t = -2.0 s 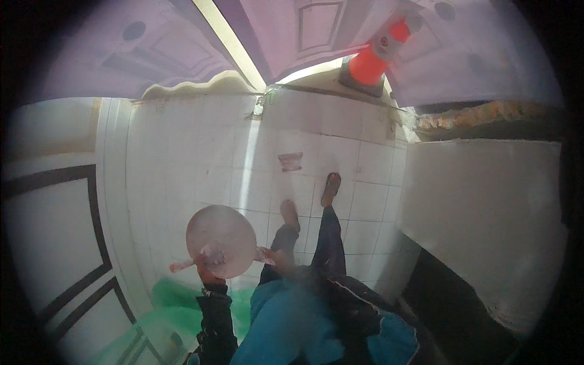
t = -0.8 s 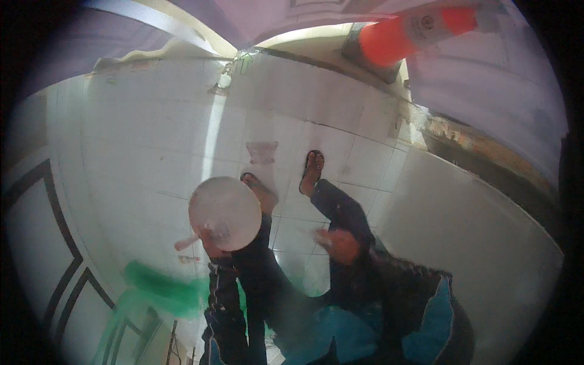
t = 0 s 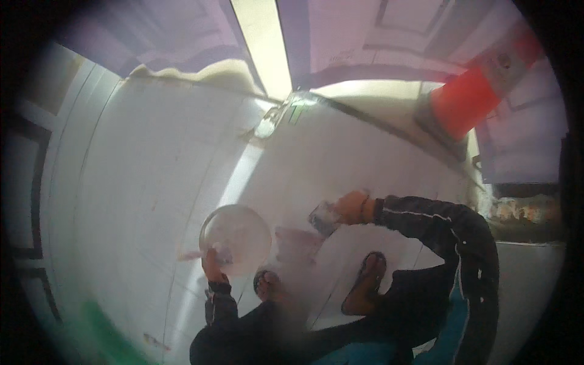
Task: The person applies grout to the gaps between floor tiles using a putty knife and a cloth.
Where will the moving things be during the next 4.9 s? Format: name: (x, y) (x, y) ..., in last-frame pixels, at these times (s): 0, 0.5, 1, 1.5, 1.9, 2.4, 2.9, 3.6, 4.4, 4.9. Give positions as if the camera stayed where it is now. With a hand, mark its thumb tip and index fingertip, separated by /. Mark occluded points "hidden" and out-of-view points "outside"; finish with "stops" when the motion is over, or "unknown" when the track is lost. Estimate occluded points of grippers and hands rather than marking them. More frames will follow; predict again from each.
round translucent plastic bowl: (235, 240) (285, 251) (282, 246) (238, 226) (227, 238) (231, 233) (233, 231) (246, 225) (266, 228) (268, 235)
wooden-handled putty knife: (203, 255) (225, 241) (249, 226) (229, 194) (215, 212) (222, 205) (218, 204) (238, 197) (260, 197) (254, 219)
left hand: (211, 245)/(213, 239) (258, 236)/(259, 226) (254, 235)/(255, 224) (208, 234)/(211, 218) (201, 248)/(203, 235) (204, 242)/(209, 233) (203, 242)/(208, 232) (242, 215)/(246, 201) (226, 236)/(235, 223) (230, 241)/(242, 229)
right hand: (334, 219)/(330, 207) (247, 244)/(241, 241) (260, 227)/(260, 225) (270, 126)/(273, 119) (274, 100)/(282, 97) (275, 98)/(282, 95) (285, 108)/(294, 105) (424, 191)/(427, 190) (288, 187)/(280, 171) (278, 212)/(261, 210)

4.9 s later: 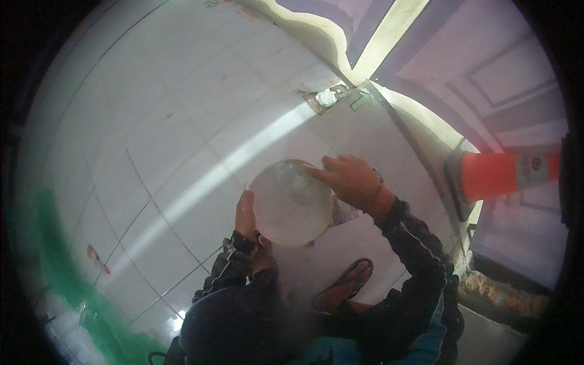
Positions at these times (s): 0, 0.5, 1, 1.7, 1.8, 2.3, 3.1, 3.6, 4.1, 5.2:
round translucent plastic bowl: (290, 203) (283, 184) (295, 188) (292, 164) (294, 153) (267, 142) (271, 145) (279, 146) (284, 147) (295, 138)
wooden-handled putty knife: (299, 175) (308, 187) (310, 190) (325, 149) (328, 137) (333, 106) (331, 106) (336, 116) (312, 149) (319, 140)
left hand: (247, 189)/(263, 184) (238, 187)/(246, 174) (254, 189)/(262, 172) (254, 161)/(260, 151) (256, 150)/(262, 142) (232, 141)/(235, 135) (235, 141)/(244, 138) (243, 141)/(255, 138) (248, 147)/(256, 142) (265, 134)/(265, 127)
right hand: (328, 180)/(312, 169) (324, 211)/(319, 194) (315, 208)/(309, 194) (332, 169)/(335, 159) (336, 153)/(341, 144) (341, 117)/(338, 107) (340, 115)/(335, 107) (339, 124)/(346, 121) (317, 160)/(321, 153) (323, 153)/(323, 140)

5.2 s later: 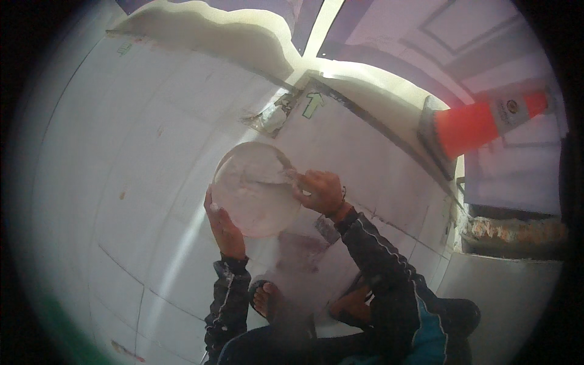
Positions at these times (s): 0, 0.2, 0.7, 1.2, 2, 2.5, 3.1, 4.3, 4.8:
round translucent plastic bowl: (256, 189) (262, 181) (261, 159) (243, 151) (249, 153) (273, 149) (278, 151) (226, 168) (237, 172)
wooden-handled putty knife: (286, 175) (285, 166) (285, 145) (301, 107) (306, 103) (290, 150) (286, 145) (294, 111) (298, 107)
left hand: (217, 206)/(211, 187) (220, 191)/(221, 175) (225, 162)/(226, 152) (209, 159)/(211, 150) (217, 162)/(221, 155) (239, 158)/(240, 147) (244, 161)/(243, 148) (194, 189)/(193, 181) (200, 192)/(202, 182)
right hand: (297, 189)/(292, 174) (298, 179)/(293, 165) (294, 157)/(292, 141) (307, 117)/(308, 106) (312, 112)/(316, 106) (296, 160)/(296, 150) (290, 158)/(292, 146) (304, 123)/(301, 113) (308, 121)/(303, 111)

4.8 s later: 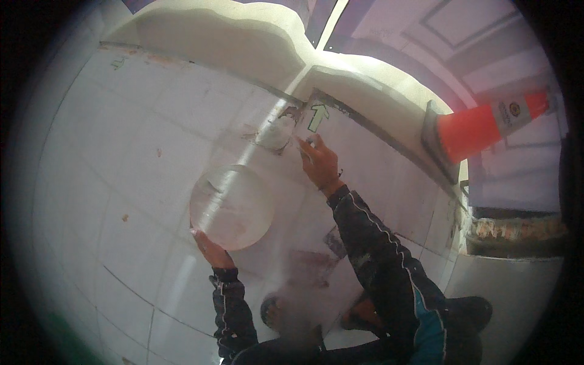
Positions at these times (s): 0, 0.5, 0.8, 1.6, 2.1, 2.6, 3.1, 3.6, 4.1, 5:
round translucent plastic bowl: (232, 207) (237, 202) (254, 200) (210, 247) (211, 252) (206, 258) (214, 258) (204, 263) (213, 288) (213, 303)
wooden-handled putty knife: (292, 136) (300, 135) (287, 188) (236, 242) (243, 248) (239, 251) (245, 253) (234, 259) (236, 287) (232, 298)
wide reddish stained plastic spreader: (310, 268) (310, 268) (310, 268) (310, 268) (308, 268) (312, 269) (313, 255) (332, 170) (285, 128) (291, 120)
left hand: (195, 231)/(196, 219) (199, 222)/(202, 210) (209, 217)/(217, 205) (182, 279)/(177, 261) (179, 286)/(185, 266) (174, 292)/(176, 271) (179, 294)/(181, 270) (173, 299)/(177, 278) (185, 318)/(186, 299) (190, 331)/(192, 312)
right hand: (303, 150)/(297, 140) (312, 151)/(315, 141) (304, 195)/(305, 180) (313, 290)/(303, 273) (313, 284)/(299, 269) (318, 286)/(306, 272) (336, 277)/(328, 268) (345, 182)/(349, 165) (287, 128)/(293, 108) (293, 118)/(298, 99)

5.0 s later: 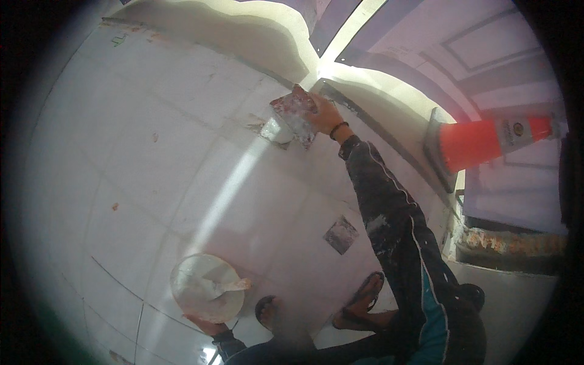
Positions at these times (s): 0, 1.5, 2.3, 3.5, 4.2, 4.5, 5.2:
wide reddish stained plastic spreader: (296, 115) (308, 79) (291, 101) (291, 102) (273, 122) (271, 133) (287, 103)
right hand: (299, 113)/(305, 96) (318, 80)/(319, 65) (304, 118)/(287, 105) (299, 102)/(282, 100) (287, 135)/(275, 118) (263, 147)/(258, 132) (290, 122)/(283, 105)

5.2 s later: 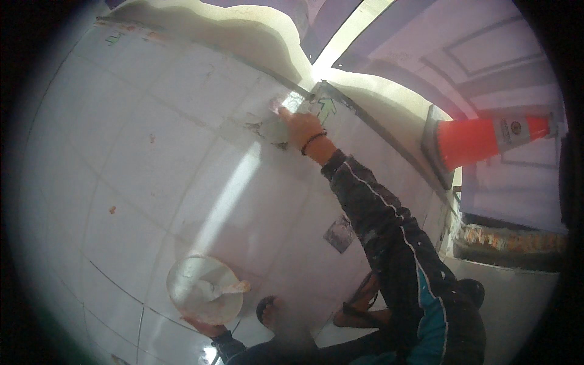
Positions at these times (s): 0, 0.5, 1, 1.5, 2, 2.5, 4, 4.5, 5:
wide reddish stained plastic spreader: (284, 109) (262, 135) (249, 143) (308, 91) (290, 98) (275, 114) (244, 113) (268, 127) (290, 125)
right hand: (287, 127)/(279, 110) (248, 139)/(254, 123) (264, 157)/(249, 131) (316, 103)/(305, 86) (307, 111)/(296, 96) (290, 129)/(279, 110) (259, 114)/(246, 119) (281, 122)/(269, 132) (306, 128)/(297, 131)

